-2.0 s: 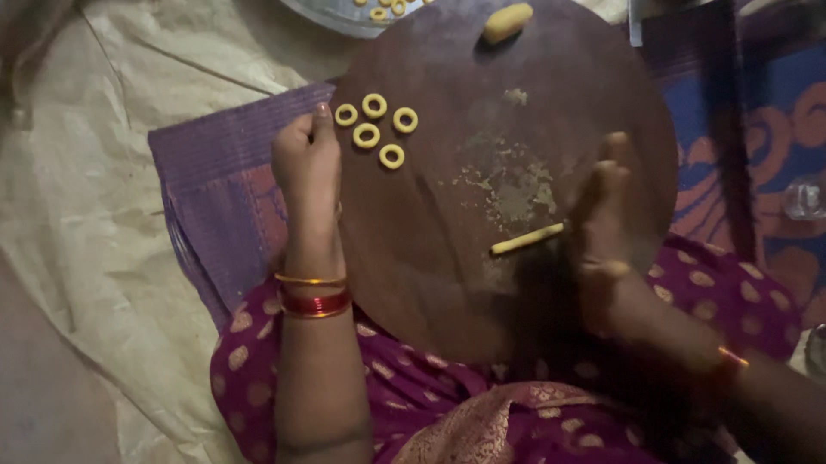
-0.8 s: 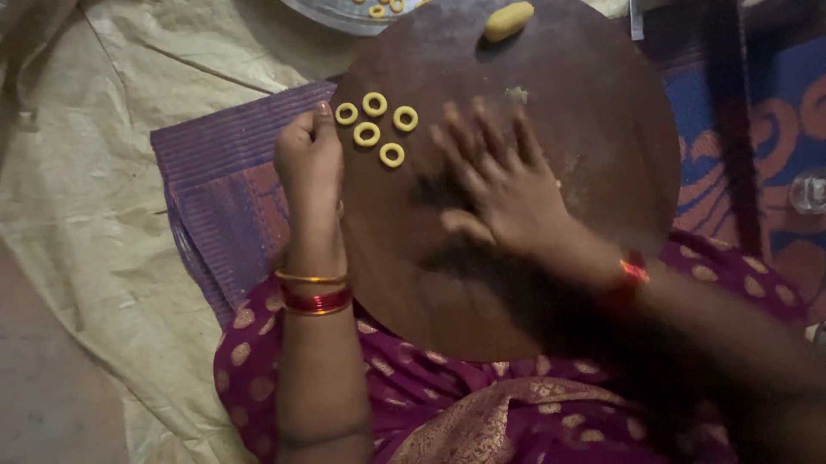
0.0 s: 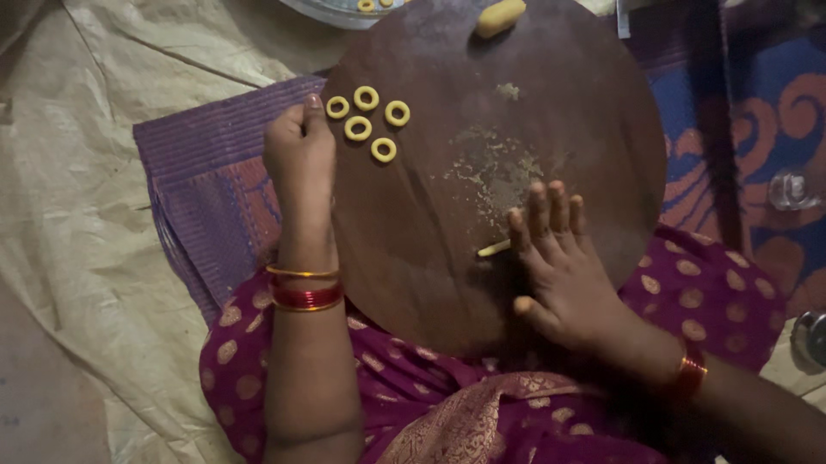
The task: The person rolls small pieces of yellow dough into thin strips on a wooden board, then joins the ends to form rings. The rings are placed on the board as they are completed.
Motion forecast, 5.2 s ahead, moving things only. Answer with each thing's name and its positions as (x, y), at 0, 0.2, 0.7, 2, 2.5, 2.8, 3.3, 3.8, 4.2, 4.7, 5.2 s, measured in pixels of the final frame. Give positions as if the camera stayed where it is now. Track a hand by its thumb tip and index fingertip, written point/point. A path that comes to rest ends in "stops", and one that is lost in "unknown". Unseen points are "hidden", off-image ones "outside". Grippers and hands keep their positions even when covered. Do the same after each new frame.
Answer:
thin yellow dough strip: (518, 241) (514, 214) (513, 196) (518, 225) (529, 217) stops
round dark wooden board: (496, 170) (496, 170) (496, 170) (496, 170) (503, 175) (504, 167) (508, 161) (522, 159) (529, 160) (519, 156) (513, 168)
left hand: (312, 96)/(333, 123) (315, 96)/(335, 121) (317, 96)/(333, 131) (312, 96)/(332, 111) (313, 93)/(333, 112) (310, 93)/(333, 113) (305, 96)/(334, 103) (320, 101)/(347, 130) (322, 92)/(347, 102) (323, 89)/(356, 100) (311, 97)/(328, 103)
right hand: (512, 302)/(519, 210) (479, 220)/(498, 128) (468, 207)/(477, 102) (534, 241)/(530, 151) (651, 182)/(644, 176) (650, 163)/(639, 159) (652, 158)/(644, 148) (666, 158)/(661, 150) (670, 160)/(663, 146) (662, 160)/(645, 163) (671, 158)/(710, 138)

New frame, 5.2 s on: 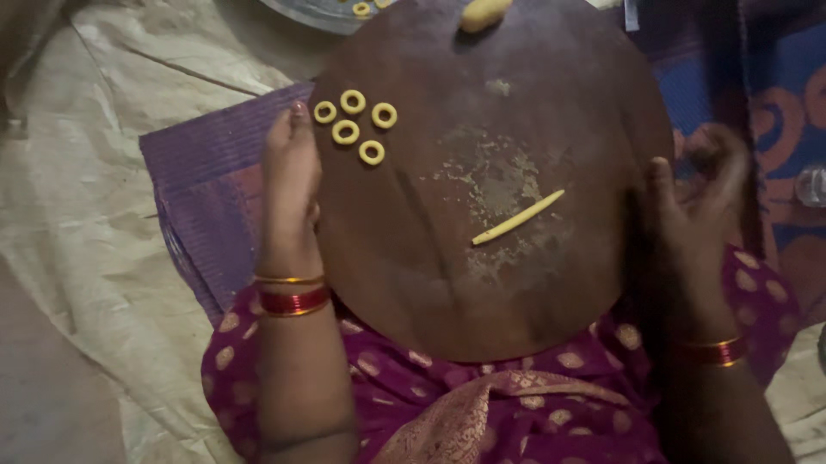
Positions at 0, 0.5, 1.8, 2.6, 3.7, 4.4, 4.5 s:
thin yellow dough strip: (519, 219) (510, 180) (501, 192) (490, 179) (498, 178) (511, 244) (515, 244)
right hand: (656, 159)/(699, 137) (407, 189)/(402, 101) (420, 195)/(409, 104) (421, 147)/(415, 62) (379, 200)/(357, 117) (529, 240)/(514, 218) (528, 245)/(524, 229)

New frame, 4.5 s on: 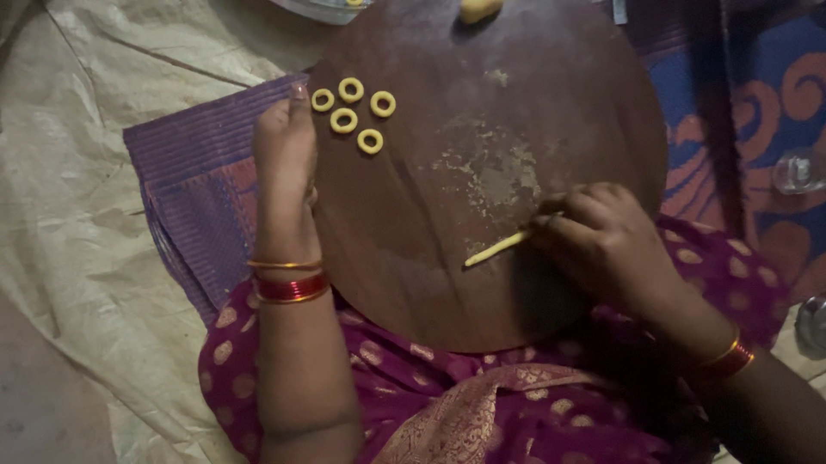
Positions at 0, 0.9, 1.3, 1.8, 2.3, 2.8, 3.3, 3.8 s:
thin yellow dough strip: (516, 238) (515, 206) (516, 207) (515, 163) (518, 224) (510, 152) (520, 222) (516, 182)
right hand: (536, 236)/(531, 221) (551, 221)/(561, 191) (490, 217)/(520, 129) (463, 165)/(459, 63) (517, 319)/(503, 213) (423, 140)/(419, 43) (462, 323)/(439, 221) (391, 192)/(392, 94)

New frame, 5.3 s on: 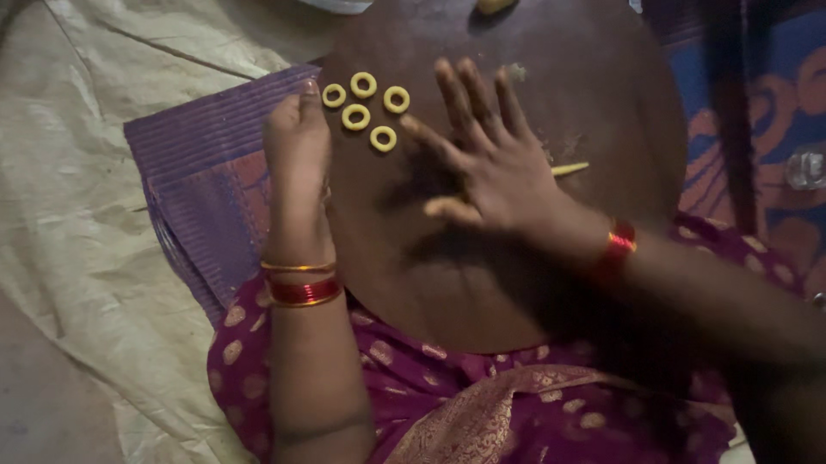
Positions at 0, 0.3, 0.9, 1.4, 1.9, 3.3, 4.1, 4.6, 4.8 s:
thin yellow dough strip: (520, 182) (524, 220) (498, 157) (524, 226) (507, 178) (507, 157) (515, 180) (512, 206) (514, 228)
right hand: (421, 207)/(404, 111) (461, 309)/(437, 221) (434, 120)/(433, 32) (502, 286)/(483, 201) (473, 161)/(463, 75) (403, 171)/(384, 76) (393, 239)/(359, 153) (413, 298)/(377, 215) (433, 348)/(397, 263)

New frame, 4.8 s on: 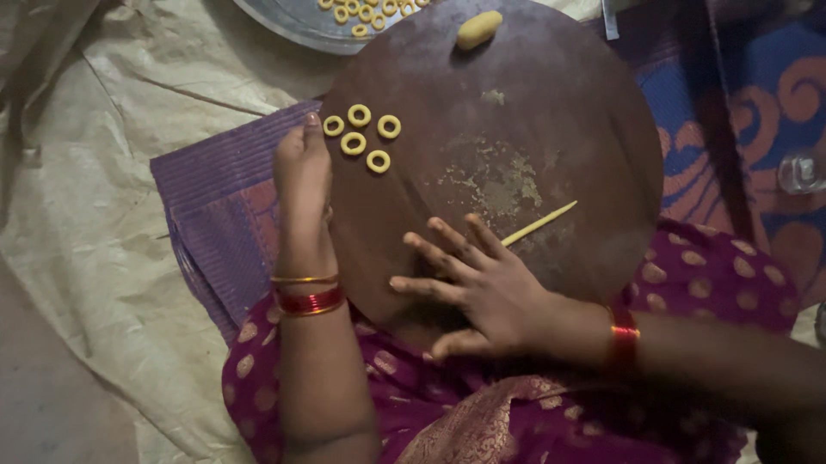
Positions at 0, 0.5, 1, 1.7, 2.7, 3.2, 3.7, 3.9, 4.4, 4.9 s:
thin yellow dough strip: (503, 242) (483, 194) (502, 247) (492, 203) (492, 203) (522, 241) (500, 194) (521, 219) (519, 220) (510, 211)
right hand: (431, 359)/(394, 280) (350, 239)/(321, 161) (443, 380)/(401, 297) (423, 231)/(402, 149) (456, 190)/(441, 105) (546, 270)/(533, 197) (490, 160)/(476, 79) (535, 227)/(524, 147) (460, 272)/(435, 199) (433, 250)/(410, 173)

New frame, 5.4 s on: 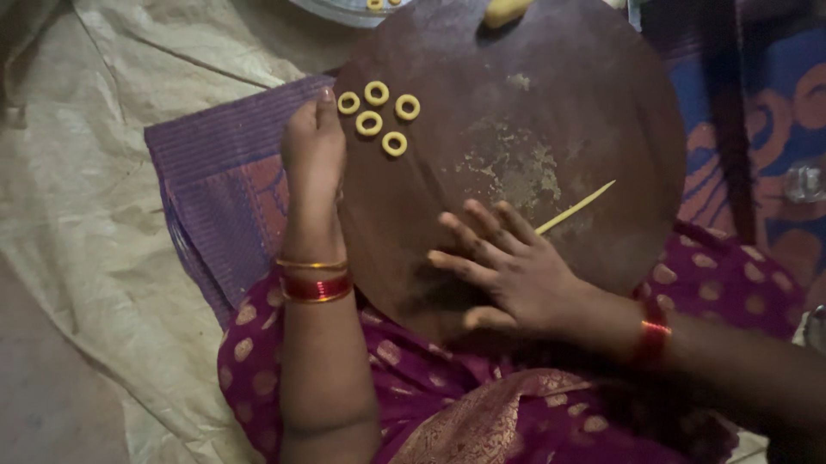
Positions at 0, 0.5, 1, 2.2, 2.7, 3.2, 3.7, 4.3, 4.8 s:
thin yellow dough strip: (536, 233) (519, 200) (525, 244) (516, 200) (528, 234) (515, 220) (522, 224) (513, 194) (527, 211)
right hand: (461, 321)/(432, 247) (400, 248)/(375, 160) (437, 346)/(408, 258) (429, 214)/(413, 133) (474, 294)/(449, 223) (499, 187)/(486, 117) (515, 220)/(503, 144) (498, 175)/(485, 101) (537, 223)/(526, 144)

